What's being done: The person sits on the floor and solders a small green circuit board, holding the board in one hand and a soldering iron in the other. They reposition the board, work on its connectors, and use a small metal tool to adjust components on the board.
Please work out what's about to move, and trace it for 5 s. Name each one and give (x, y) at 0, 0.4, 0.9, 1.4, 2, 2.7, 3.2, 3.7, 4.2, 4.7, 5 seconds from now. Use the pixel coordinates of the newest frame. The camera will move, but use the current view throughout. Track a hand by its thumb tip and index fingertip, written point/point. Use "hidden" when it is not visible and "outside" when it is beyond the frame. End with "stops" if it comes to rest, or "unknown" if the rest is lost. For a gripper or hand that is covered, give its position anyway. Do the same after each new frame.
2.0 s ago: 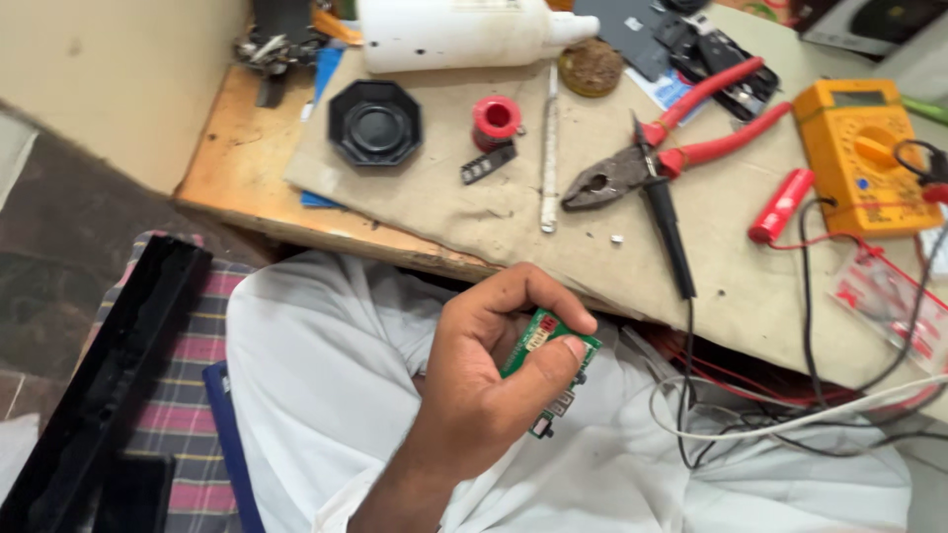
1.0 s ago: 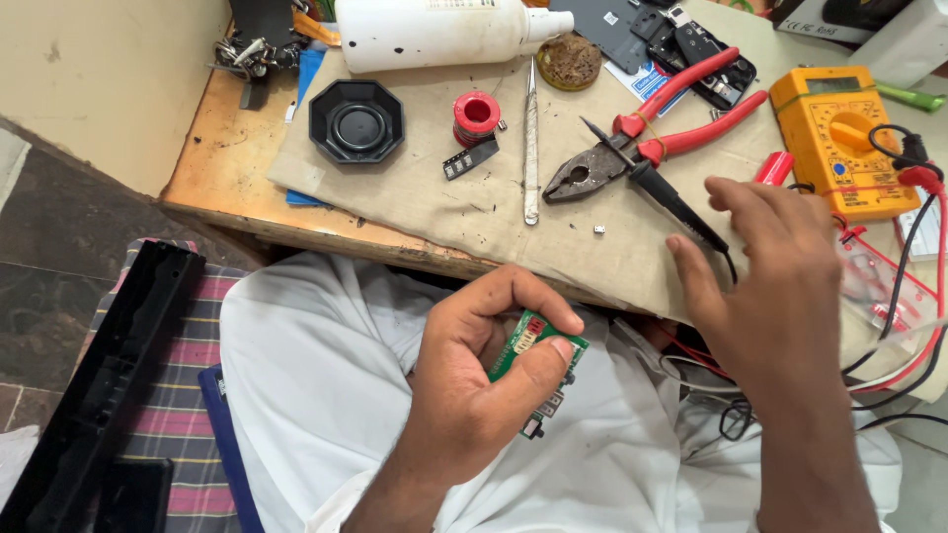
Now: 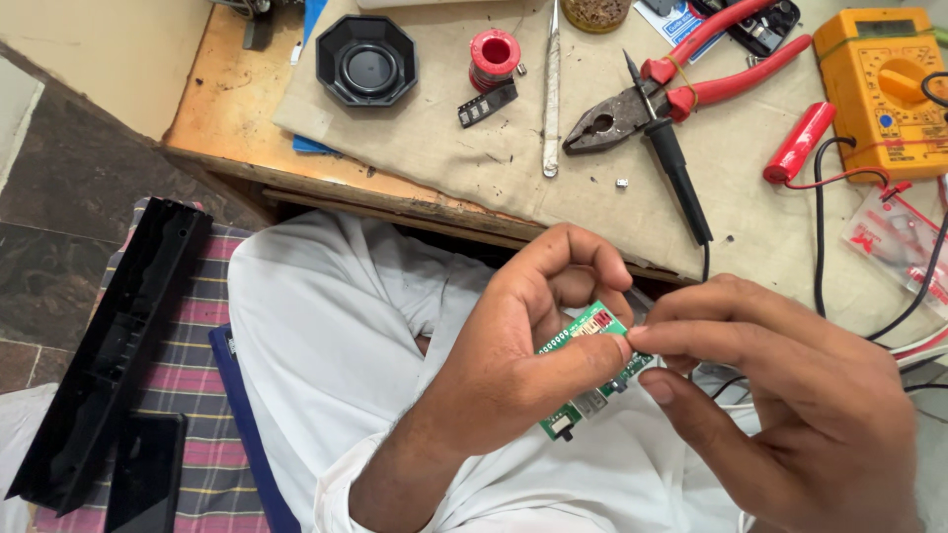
small green circuit board: (584, 376) (587, 371) (583, 392) (582, 384) (629, 353) (655, 300) (672, 328) (672, 350) (675, 351) (665, 356) (668, 357)
tiny silver micro-USB connector: hidden hidden hidden hidden (692, 316) (719, 334) (723, 370) (722, 405) (722, 402) stops
left hand: (622, 346)/(624, 285) (618, 333)/(619, 285) (610, 302)/(608, 305) (616, 294)/(609, 313) (647, 430)/(669, 297) (650, 358)/(628, 233) (640, 350)/(639, 236) (678, 384)/(637, 270) (704, 397)/(649, 279) (707, 409)/(647, 294) (717, 414)/(657, 296)
right hand: (650, 380)/(649, 331) (646, 371)/(644, 327) (628, 387)/(616, 350) (632, 379)/(625, 340) (713, 327)/(697, 310) (749, 346)/(729, 324) (742, 374)/(757, 356) (735, 404)/(768, 383) (724, 407)/(769, 383) stops

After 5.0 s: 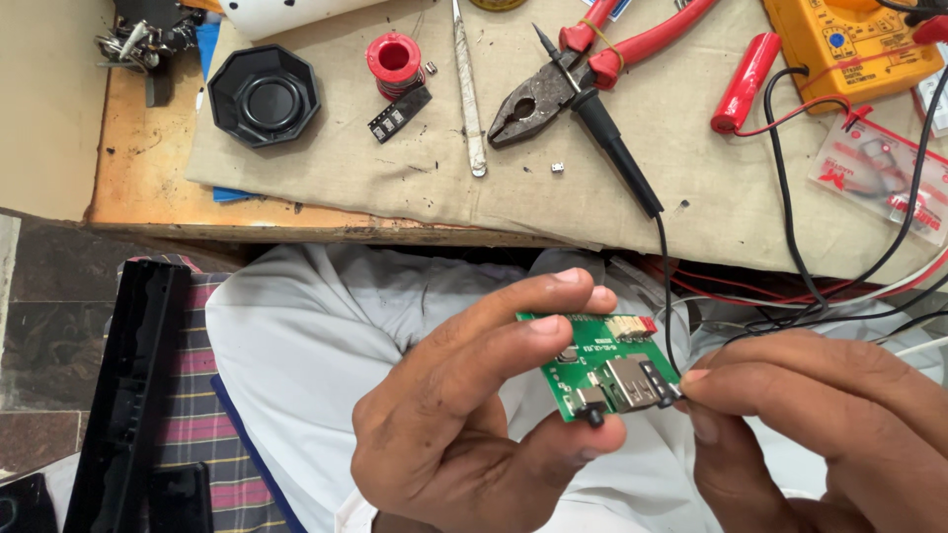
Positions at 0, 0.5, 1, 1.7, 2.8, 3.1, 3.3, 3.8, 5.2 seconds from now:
small green circuit board: (598, 364) (601, 354) (629, 347) (638, 438) (622, 412) (632, 427) (628, 414) (619, 375) (645, 413)
tiny silver micro-USB connector: (677, 389) (671, 389) (693, 374) hidden hidden hidden hidden (689, 368) (709, 396)
left hand: (629, 434)/(552, 310) (617, 414)/(550, 303) (596, 360)/(567, 313) (721, 434)/(708, 390) (687, 408)/(674, 373) (697, 423)/(697, 382) (700, 412)/(691, 376) (688, 391)/(674, 346) (696, 416)/(690, 370)
right hand: (682, 391)/(716, 368) (683, 392)/(705, 374) (687, 381)/(713, 348) (703, 416)/(715, 378) (713, 391)/(700, 370) (724, 402)/(710, 384) (723, 401)/(710, 380) (716, 372)/(702, 351) (738, 399)/(722, 378)

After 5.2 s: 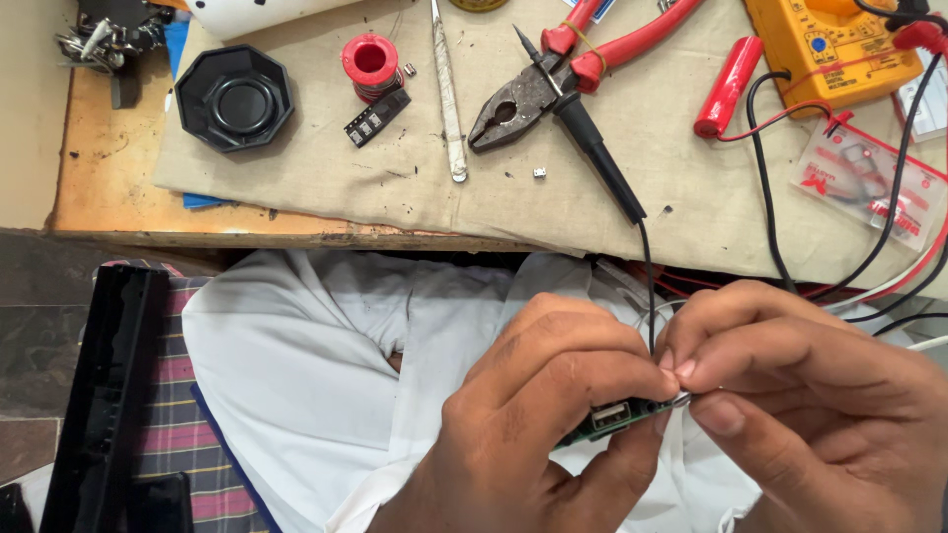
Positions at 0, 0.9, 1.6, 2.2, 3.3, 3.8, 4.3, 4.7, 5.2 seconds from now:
small green circuit board: (615, 417) (631, 432) (627, 444) (632, 456) (632, 429) (643, 438) (672, 419) (684, 433) (681, 433)
tiny silver micro-USB connector: (680, 398) hidden hidden hidden (700, 443) (704, 449) (702, 457) (713, 480) (716, 475)
left hand: (664, 424)/(657, 380) (657, 425)/(653, 391) (661, 434)/(654, 406) (673, 449)/(676, 413) (676, 477)/(674, 440) (659, 491)/(662, 457) (669, 494)/(676, 463) (694, 477)/(682, 473) (687, 488)/(687, 465)
right hand: (707, 401)/(693, 380) (718, 390)/(698, 383) (721, 400)/(705, 396) (711, 424)/(713, 408) (726, 455)/(733, 429) (735, 477)/(734, 435) (709, 472)/(727, 444) (726, 507)/(764, 482) (728, 499)/(752, 472)

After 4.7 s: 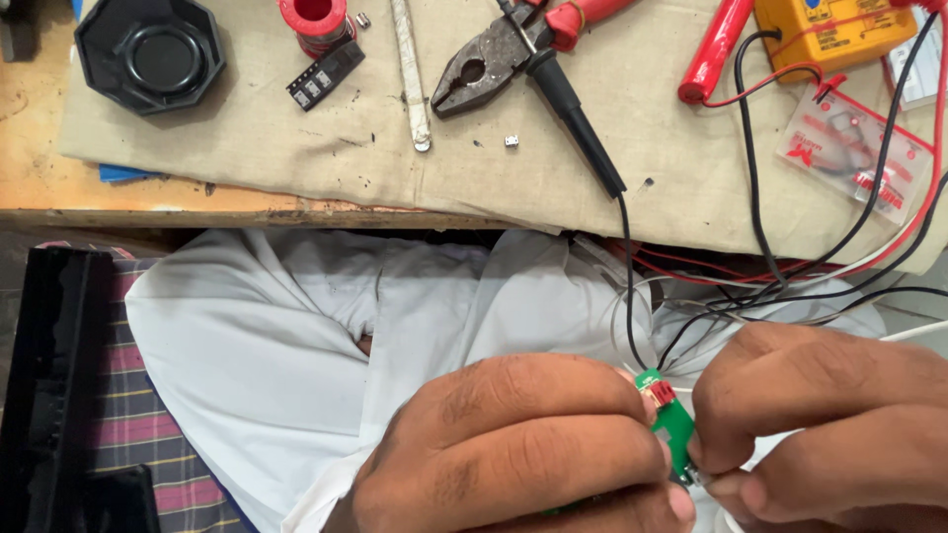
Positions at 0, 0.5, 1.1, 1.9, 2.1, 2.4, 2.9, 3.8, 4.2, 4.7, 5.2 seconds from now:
small green circuit board: (667, 429) (663, 430) (669, 433) (670, 439) (669, 444) (669, 443) (667, 441) (624, 530) (667, 432) (677, 437) (670, 427)
tiny silver micro-USB connector: (695, 475) (698, 470) (698, 470) (712, 480) (707, 482) (710, 488) (697, 480) (696, 451) (703, 468) hidden hidden
left hand: (679, 483)/(667, 482) (672, 496)/(674, 474) (673, 521)/(693, 485) (667, 522)/(673, 494) (681, 521)/(677, 498) (686, 514)/(687, 505) (690, 522)/(691, 494) (683, 498)/(680, 473) outside/(688, 523) outside outside/(691, 526)
right hand: (708, 502)/(752, 481) (709, 494)/(739, 470) (711, 476)/(723, 463) (719, 510)/(757, 480) (719, 513)/(755, 485) (702, 502)/(749, 485) (712, 508)/(736, 485) (701, 440)/(797, 448) (719, 450)/(760, 467) (720, 478)/(788, 490) (735, 473)/(817, 470)

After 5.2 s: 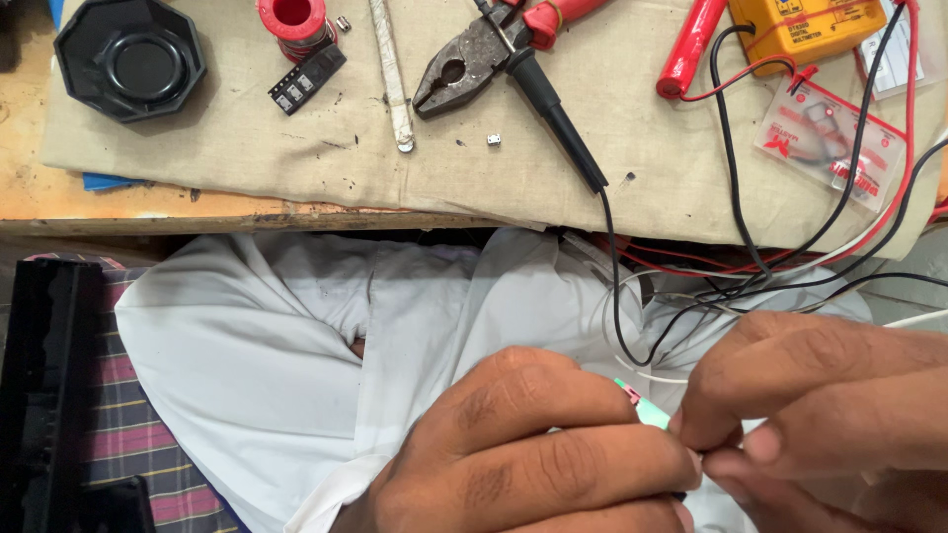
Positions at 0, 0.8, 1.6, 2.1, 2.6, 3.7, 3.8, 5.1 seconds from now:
small green circuit board: (650, 415) (655, 417) (664, 443) (656, 443) (653, 439) (586, 469) (584, 461) (643, 523)
left hand: (668, 524)/(666, 507) outside/(670, 498) outside/(667, 507) outside/(656, 511) outside/(663, 509) (680, 441)/(616, 432) (676, 437)/(604, 419) (623, 513)/(588, 493)
right hand: (717, 459)/(792, 451) (705, 506)/(720, 473) (724, 523)/(740, 487) (723, 522)/(742, 493) (717, 512)/(720, 494) (686, 442)/(684, 422) (679, 431)/(684, 410) (661, 518)/(729, 442)

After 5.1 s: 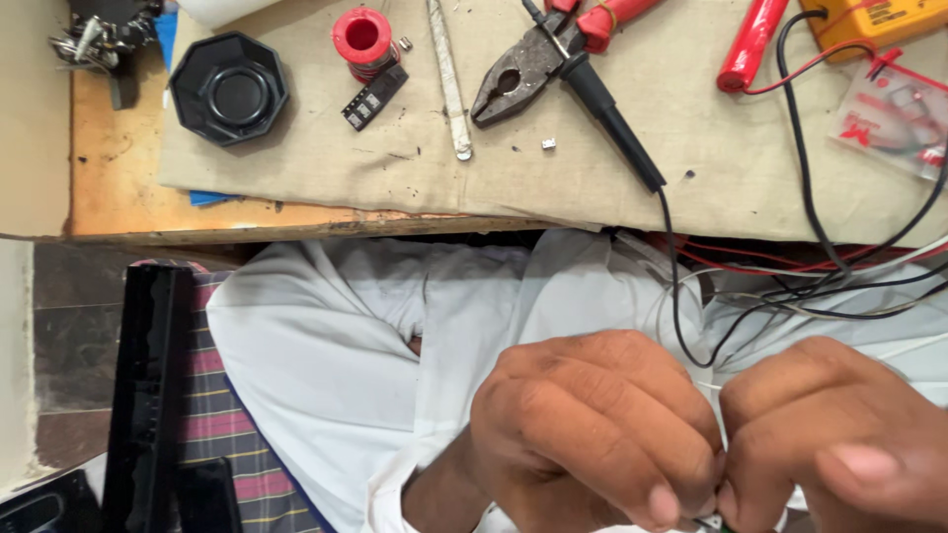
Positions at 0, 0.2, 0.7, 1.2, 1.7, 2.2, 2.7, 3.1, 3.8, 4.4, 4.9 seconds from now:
small green circuit board: (711, 520) (707, 495) (711, 491) (721, 508) (732, 507) (742, 525) (715, 505) (714, 474) (720, 492) (726, 509) (684, 453)
left hand: (690, 508)/(654, 486) (675, 508)/(645, 485) (679, 520)/(647, 493) (666, 523)/(657, 497) (667, 524)/(671, 501) (687, 519)/(653, 501) (625, 438)/(642, 479) (652, 491)/(639, 496) (647, 514)/(648, 492) (716, 501)/(699, 474) (744, 492)/(750, 441)
right hand: (729, 518)/(803, 443) (738, 518)/(776, 476) (692, 524)/(711, 493) (712, 524)/(736, 502) outside/(753, 508) outside/(768, 500) (718, 522)/(736, 495) outside/(739, 504) outside/(732, 500) (724, 511)/(743, 475) (737, 480)/(783, 458)

